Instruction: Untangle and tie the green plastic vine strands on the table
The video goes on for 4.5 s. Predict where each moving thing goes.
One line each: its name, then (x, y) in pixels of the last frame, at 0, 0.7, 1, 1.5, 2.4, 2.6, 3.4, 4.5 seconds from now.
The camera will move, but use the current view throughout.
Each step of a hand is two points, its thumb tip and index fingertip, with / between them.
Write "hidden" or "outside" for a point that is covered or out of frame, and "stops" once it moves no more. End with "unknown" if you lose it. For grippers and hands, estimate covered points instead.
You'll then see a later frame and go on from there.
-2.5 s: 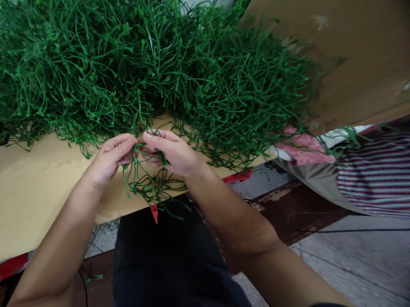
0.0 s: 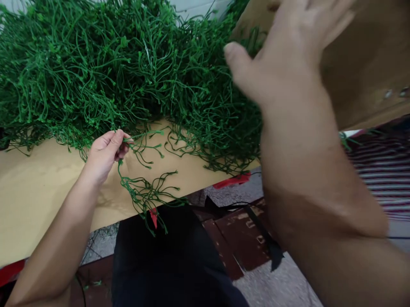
tangled green plastic vine bunch: (140, 177) (135, 180) (136, 183) (128, 164) (122, 166) (125, 165) (126, 167) (128, 176)
left hand: (128, 128)/(128, 141) (131, 133)/(120, 151) (121, 135)/(116, 150) (109, 126)/(112, 140) (106, 125)/(108, 139) (112, 125)/(111, 141) (114, 125)/(115, 141) (90, 117)/(98, 134)
right hand: (219, 53)/(244, 29) (126, 152)/(141, 161) (132, 186)/(139, 197) (205, 65)/(217, 53) (123, 149)/(128, 158) (127, 145)/(127, 153) (120, 138)/(131, 141) (230, 48)/(239, 37)

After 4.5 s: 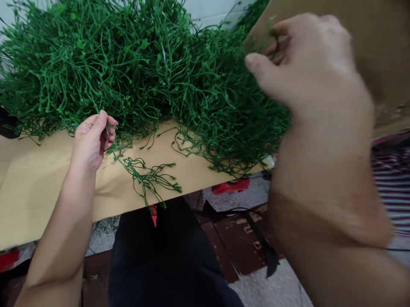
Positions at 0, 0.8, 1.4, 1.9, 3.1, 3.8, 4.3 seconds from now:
tangled green plastic vine bunch: (138, 169) (144, 147) (135, 154) (136, 149) (134, 157) (132, 157) (104, 149)
left hand: (108, 109)/(113, 126) (111, 115)/(110, 119) (133, 130)/(130, 136) (144, 132)/(139, 135) (139, 133)/(137, 139) (134, 132)/(133, 137) (94, 113)/(95, 126)
right hand: (245, 56)/(253, 47) (135, 127)/(138, 138) (136, 140)/(138, 137) (148, 132)/(148, 137) (151, 142)/(149, 139) (142, 151)/(151, 160) (141, 204)/(149, 214)

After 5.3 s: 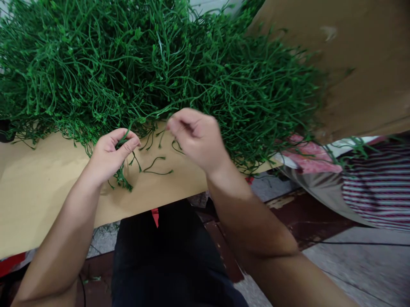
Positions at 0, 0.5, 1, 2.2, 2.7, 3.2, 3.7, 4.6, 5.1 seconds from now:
tangled green plastic vine bunch: (124, 164) (122, 160) (122, 162) (130, 163) (122, 162) (128, 163) (123, 168) (128, 166) (108, 159)
left hand: (141, 140)/(137, 144) (133, 126)/(140, 124) (126, 123)/(139, 127) (146, 139)/(136, 154) (126, 119)/(133, 141) (138, 125)/(138, 135) (141, 132)/(132, 149) (137, 136)/(112, 160) (88, 106)/(101, 138)
right hand: (172, 117)/(174, 132) (150, 151)/(152, 147) (168, 137)/(172, 140) (141, 132)/(156, 147) (269, 29)/(272, 61) (128, 145)/(132, 141) (132, 143)/(145, 157) (140, 139)/(159, 156) (257, 49)/(263, 88)

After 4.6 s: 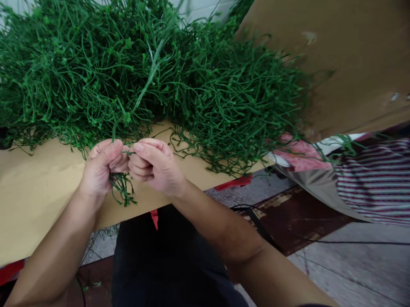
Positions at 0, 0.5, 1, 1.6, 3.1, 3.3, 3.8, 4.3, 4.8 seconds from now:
tangled green plastic vine bunch: (122, 171) (103, 165) (121, 151) (130, 159) (120, 162) (120, 164) (112, 163) (115, 162) (120, 161)
left hand: (129, 142)/(107, 165) (82, 114)/(95, 144) (99, 119)/(122, 118) (127, 131)/(127, 134) (127, 133)/(112, 148) (127, 137)/(116, 151) (116, 128)/(112, 140) (128, 130)/(116, 145) (130, 130)/(117, 147)
right hand: (130, 146)/(151, 160) (238, 58)/(246, 94) (113, 158)/(119, 149) (118, 148)/(135, 145) (123, 149)/(138, 159) (124, 150)/(140, 161) (141, 122)/(149, 138) (124, 143)/(129, 148) (119, 137)/(138, 150)

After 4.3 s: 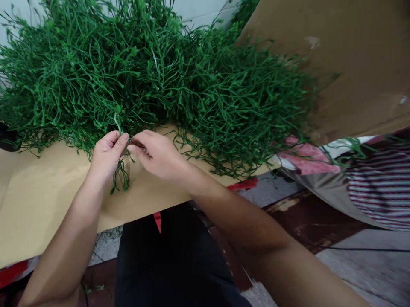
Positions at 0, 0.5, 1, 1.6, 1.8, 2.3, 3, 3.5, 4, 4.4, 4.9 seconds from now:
tangled green plastic vine bunch: (120, 164) (126, 163) (124, 161) (118, 159) (113, 162) (131, 150) (105, 150) (115, 146) (121, 150) (124, 154) (134, 154)
left hand: (133, 133)/(122, 147) (136, 133)/(123, 149) (118, 129)/(118, 143) (99, 115)/(107, 138) (93, 114)/(104, 138) (131, 135)/(132, 136) (100, 130)/(101, 135) (117, 126)/(119, 137) (123, 127)/(124, 137) (134, 134)/(129, 139) (132, 140)/(130, 147)
right hand: (129, 146)/(134, 150) (125, 140)/(143, 152) (117, 164)/(139, 176) (119, 160)/(126, 157) (118, 157)/(123, 160) (138, 140)/(141, 142) (103, 218)/(114, 216) (242, 70)/(258, 54) (127, 147)/(131, 147) (132, 145)/(136, 146) (131, 147)/(144, 154)

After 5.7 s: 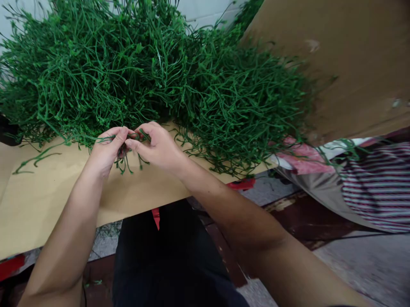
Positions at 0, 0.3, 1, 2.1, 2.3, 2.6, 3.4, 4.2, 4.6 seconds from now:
tangled green plastic vine bunch: (126, 148) (128, 147) (121, 144) (120, 147) (126, 148) (123, 147) (117, 144) (120, 144) (120, 141)
left hand: (129, 124)/(131, 135) (131, 123)/(129, 137) (117, 120)/(116, 132) (119, 118)/(120, 132) (128, 121)/(128, 136) (126, 121)/(127, 134) (113, 112)/(117, 132) (120, 118)/(120, 133) (124, 120)/(123, 132)
right hand: (124, 142)/(138, 144) (134, 133)/(147, 144) (142, 140)/(142, 146) (222, 71)/(247, 42) (174, 108)/(183, 89) (127, 145)/(137, 154) (218, 73)/(233, 71) (126, 140)/(133, 152) (121, 149)/(128, 147)

